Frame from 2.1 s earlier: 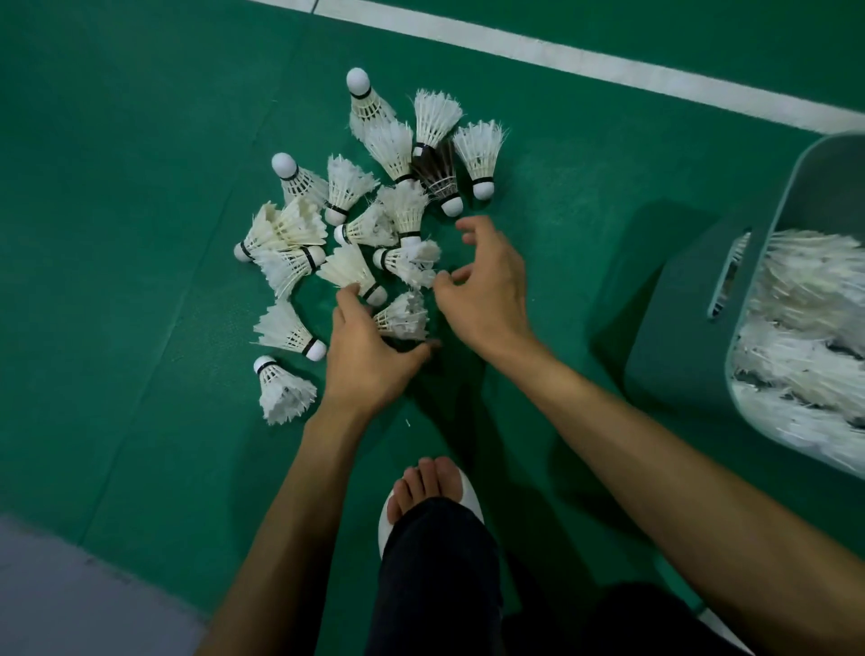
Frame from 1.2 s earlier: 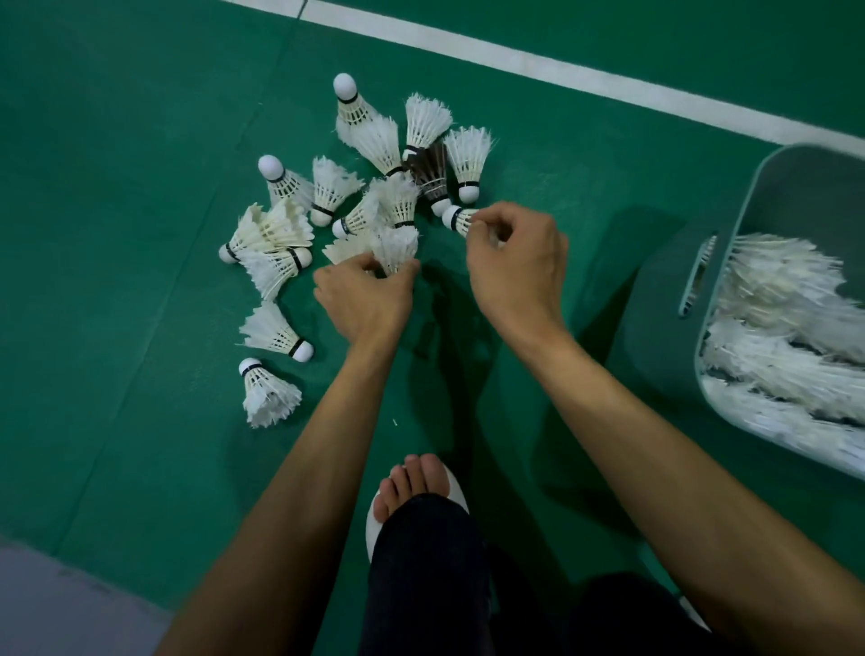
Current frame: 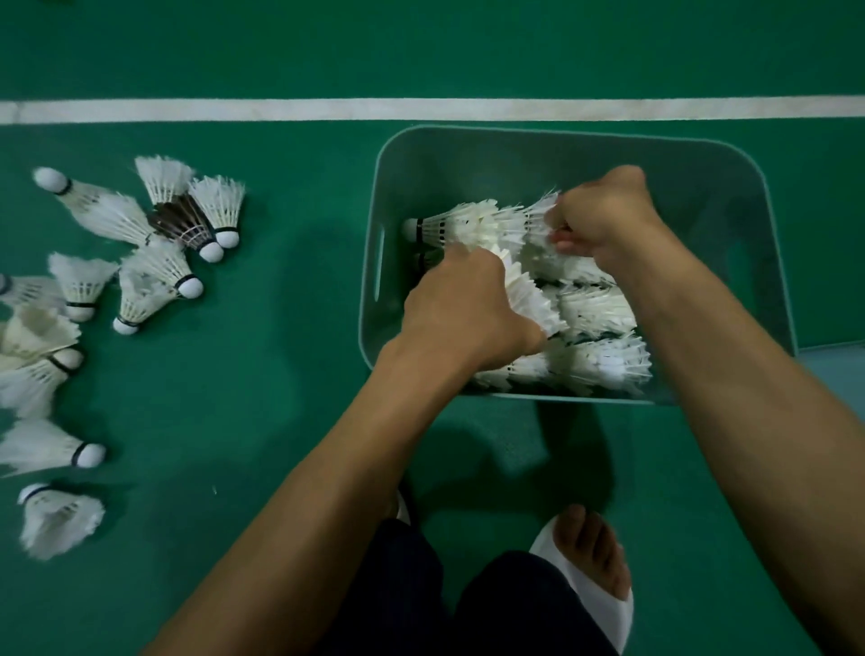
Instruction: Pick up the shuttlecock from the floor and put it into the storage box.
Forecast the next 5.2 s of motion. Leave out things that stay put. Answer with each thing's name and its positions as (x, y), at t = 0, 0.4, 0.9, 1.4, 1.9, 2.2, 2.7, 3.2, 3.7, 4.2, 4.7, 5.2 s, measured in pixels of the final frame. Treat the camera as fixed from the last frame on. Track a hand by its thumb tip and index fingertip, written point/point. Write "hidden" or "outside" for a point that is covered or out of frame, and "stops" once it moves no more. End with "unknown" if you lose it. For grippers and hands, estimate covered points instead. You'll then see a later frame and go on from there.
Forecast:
white feather shuttlecock: (535, 306) (535, 314) (538, 314) (614, 249) (565, 229) (557, 232) stops
white feather shuttlecock: (504, 268) (501, 275) (500, 283) (508, 290) (537, 274) (552, 275) (610, 235) (584, 233) stops
white feather shuttlecock: (47, 448) (47, 448) (47, 448) (47, 448) (47, 448) (47, 448) (47, 448) (47, 448) (47, 448) (47, 448) (139, 378) (157, 177)
white feather shuttlecock: (37, 381) (37, 381) (37, 381) (37, 381) (37, 381) (37, 381) (37, 381) (37, 381) (37, 381) (37, 381) (37, 381) (116, 236)
white feather shuttlecock: (58, 519) (58, 519) (58, 519) (58, 519) (58, 519) (58, 519) (58, 519) (58, 519) (58, 519) (58, 519) (72, 446) (130, 307)
left hand: (529, 335)/(486, 311) (522, 348)/(486, 333) (538, 352)/(490, 352) (522, 337)/(501, 335) (534, 321)/(515, 317) (559, 340)/(542, 327) (506, 327)/(469, 218) (500, 290)/(481, 215) (264, 365)/(245, 331) (54, 488)/(8, 501) (32, 420)/outside (108, 276)/(103, 283)
right hand: (554, 224)/(560, 215) (548, 238)/(553, 226) (553, 263)/(562, 275) (658, 227)/(655, 250) (586, 190)/(607, 211) (553, 293)/(563, 303) (643, 229)/(643, 230) (657, 206)/(656, 234) (177, 254)/(228, 286) (86, 447)/(31, 420) (123, 374)/(133, 372) (164, 153)/(183, 163)

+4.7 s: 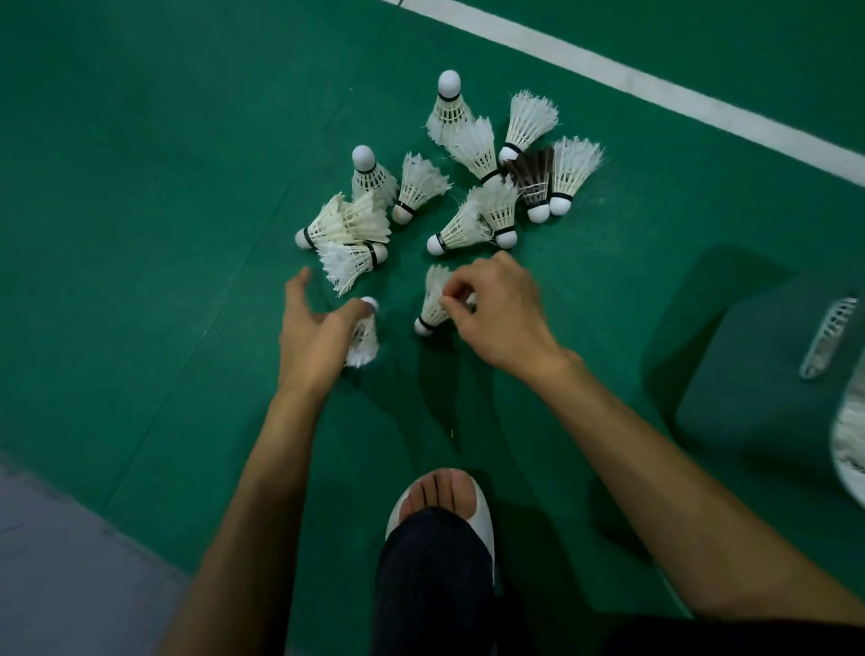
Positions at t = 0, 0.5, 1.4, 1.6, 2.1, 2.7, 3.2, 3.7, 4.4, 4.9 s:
white feather shuttlecock: (435, 300) (741, 169) outside outside outside stops
white feather shuttlecock: (350, 264) (572, 186) outside outside outside outside outside outside outside outside
white feather shuttlecock: (362, 333) (585, 271) outside outside hidden hidden outside outside outside (783, 359)
left hand: (367, 303)/(318, 273) (615, 241)/(594, 242) outside outside outside outside outside outside outside outside/(836, 379)
right hand: (444, 297)/(449, 298) (818, 158)/(808, 172) outside outside outside outside outside outside outside (862, 399)/outside

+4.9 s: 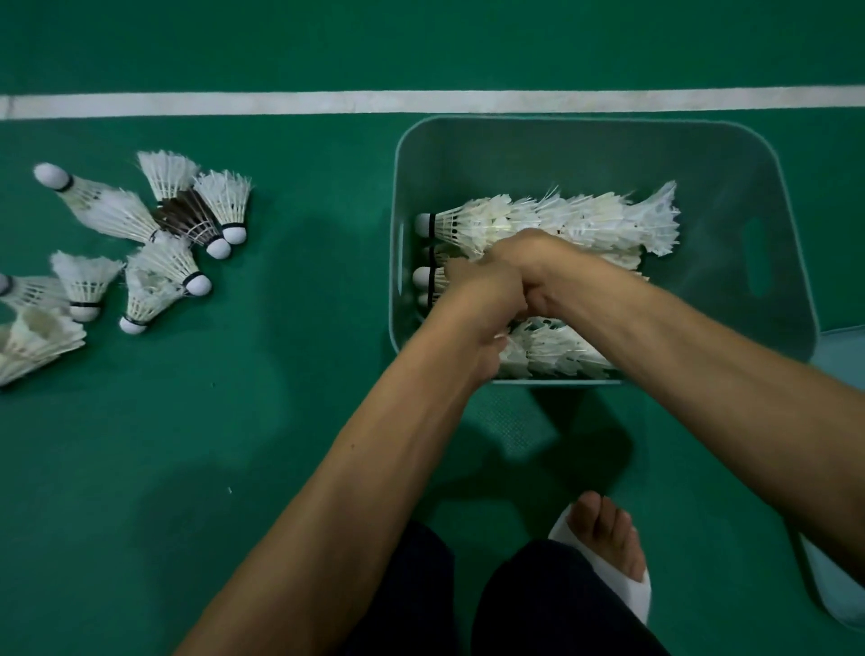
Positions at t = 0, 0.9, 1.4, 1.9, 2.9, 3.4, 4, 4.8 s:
white feather shuttlecock: (226, 204) (226, 204) (226, 204) (236, 220) (546, 268) (517, 264) hidden hidden
white feather shuttlecock: (147, 299) (147, 299) (147, 299) (135, 261) (475, 168) (482, 146) (534, 282) (515, 284)
white feather shuttlecock: (177, 264) (177, 264) (177, 264) (201, 258) (540, 190) (536, 171) (572, 283) (529, 261)
left hand: (498, 308)/(478, 274) (347, 271)/(377, 243) (178, 326)/(117, 292) (197, 259)/(186, 278) (577, 196)/(510, 211) (551, 179)/(495, 212) (544, 256)/(536, 268) (506, 305)/(493, 277)
right hand: (496, 280)/(485, 279) (389, 205)/(410, 225) (233, 321)/(227, 315) (237, 238)/(229, 234) (563, 260)/(577, 257) (542, 235)/(545, 240) (581, 270)/(592, 261) (539, 231)/(559, 245)

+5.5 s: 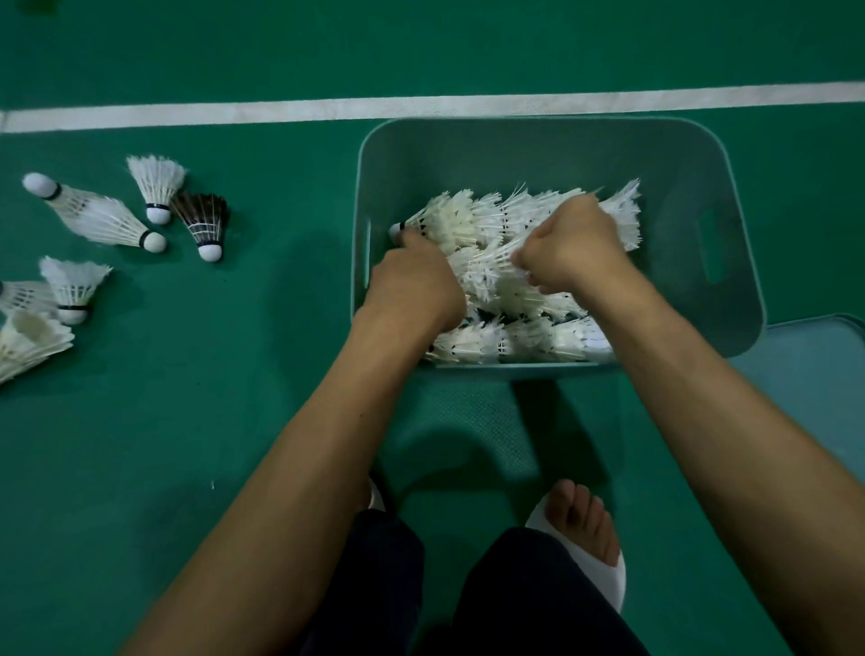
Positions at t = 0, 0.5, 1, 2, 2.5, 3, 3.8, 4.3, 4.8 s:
white feather shuttlecock: (470, 268) (466, 266) (438, 281) hidden hidden hidden hidden hidden hidden
white feather shuttlecock: (506, 264) (498, 267) (480, 272) hidden hidden hidden hidden hidden hidden
black feather shuttlecock: (204, 225) (204, 225) (204, 225) (209, 231) (216, 145) (609, 252) (535, 256) (542, 264) (542, 264)
cream feather shuttlecock: (37, 337) (37, 337) (37, 337) (65, 343) (129, 223) (497, 196) (491, 227) (549, 228) (574, 258)
cream feather shuttlecock: outside outside outside (16, 357) (168, 306) hidden hidden hidden hidden
left hand: (434, 292)/(397, 225) (435, 289)/(418, 254) (369, 219)/(379, 189) (61, 369)/(36, 350) (124, 234)/(144, 239) (514, 215)/(483, 234) (504, 251)/(472, 261) (567, 256)/(525, 252) (501, 295)/(485, 247)
right hand: (525, 256)/(528, 255) (518, 262)/(519, 256) (494, 154)/(507, 184) (181, 253)/(164, 221) (169, 136)/(171, 57) (648, 231)/(641, 227) (549, 245)/(549, 237) (558, 233)/(580, 240) (592, 249)/(596, 238)

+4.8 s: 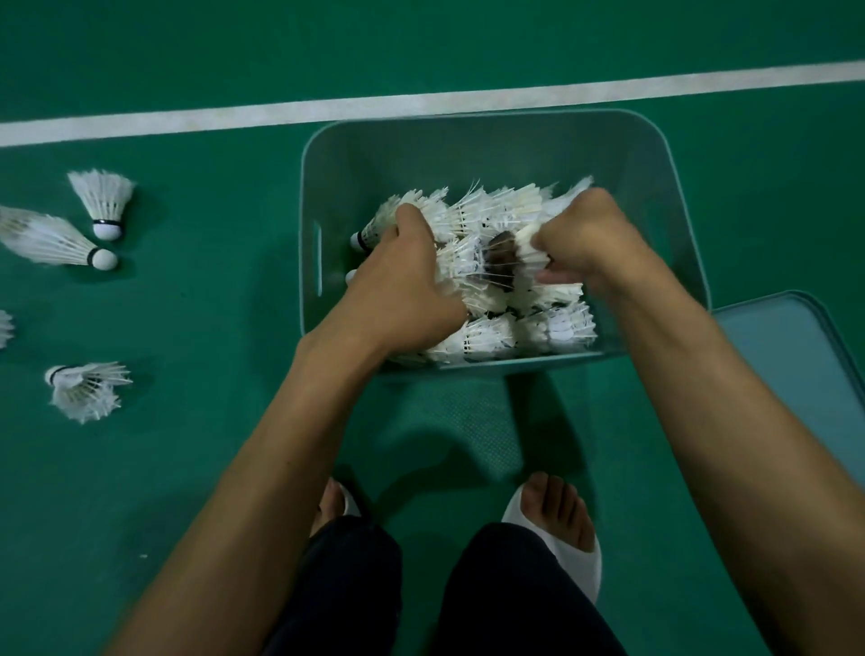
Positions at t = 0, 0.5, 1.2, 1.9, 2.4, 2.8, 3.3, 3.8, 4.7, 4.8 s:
cream feather shuttlecock: hidden (494, 254) (550, 265) (539, 265) stops
white feather shuttlecock: (85, 390) (85, 390) (85, 390) (85, 390) (72, 372) (62, 358) (66, 277) (121, 181) (434, 309) (444, 308)
white feather shuttlecock: (63, 242) (63, 242) (63, 242) (63, 242) (63, 242) (63, 242) (68, 254) (164, 146) (428, 269) (439, 269)
white feather shuttlecock: (103, 202) (103, 202) (103, 202) (103, 202) (103, 202) (103, 202) (98, 219) (229, 52) (561, 265) (559, 262)
left hand: (455, 294)/(437, 246) (489, 281)/(493, 214) (438, 309)/(420, 253) (402, 259)/(407, 219) (125, 408)/(85, 320) (37, 357)/(62, 340) (69, 269)/(83, 289) (151, 142)/(155, 161) (409, 295)/(403, 291) (420, 293)/(417, 285)
right hand: (546, 242)/(551, 231) (495, 233)/(515, 266) (557, 257)/(557, 250) (554, 194)/(525, 201) (198, 321)/(190, 316) (85, 291)/(98, 278) (91, 226)/(87, 235) (173, 24)/outside (572, 261)/(579, 243) (568, 257)/(578, 244)

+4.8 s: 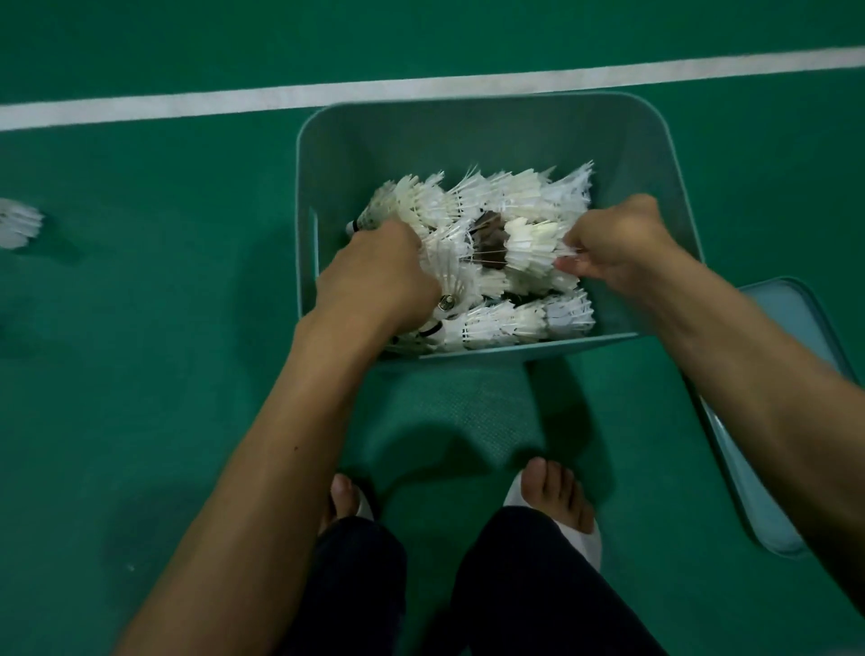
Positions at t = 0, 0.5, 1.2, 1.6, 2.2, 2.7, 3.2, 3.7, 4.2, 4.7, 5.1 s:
white feather shuttlecock: (446, 295) (447, 300) (457, 324) (382, 325) (388, 326) (391, 328) hidden hidden hidden hidden hidden
white feather shuttlecock: (438, 257) (423, 238) (416, 211) (407, 177) (406, 190) (417, 185) (430, 214) (449, 249) (454, 282) (445, 307) (436, 313)
left hand: (421, 281)/(417, 273) (433, 254)/(413, 276) (459, 223)/(399, 228) (427, 187)/(389, 157) (426, 199)/(391, 175) (444, 189)/(409, 170) (460, 213)/(429, 193) (453, 277)/(437, 207) (391, 266)/(409, 212) (382, 306)/(393, 291) (398, 308)/(404, 275)
right hand: (568, 244)/(577, 231) (458, 309)/(431, 261) (477, 309)/(485, 307) (412, 308)/(408, 315) (414, 294)/(413, 309) (619, 154)/(624, 168) (589, 200)/(585, 180) (603, 164)/(606, 166) (469, 270)/(476, 282) (461, 303)/(457, 305) (456, 299)/(449, 299)

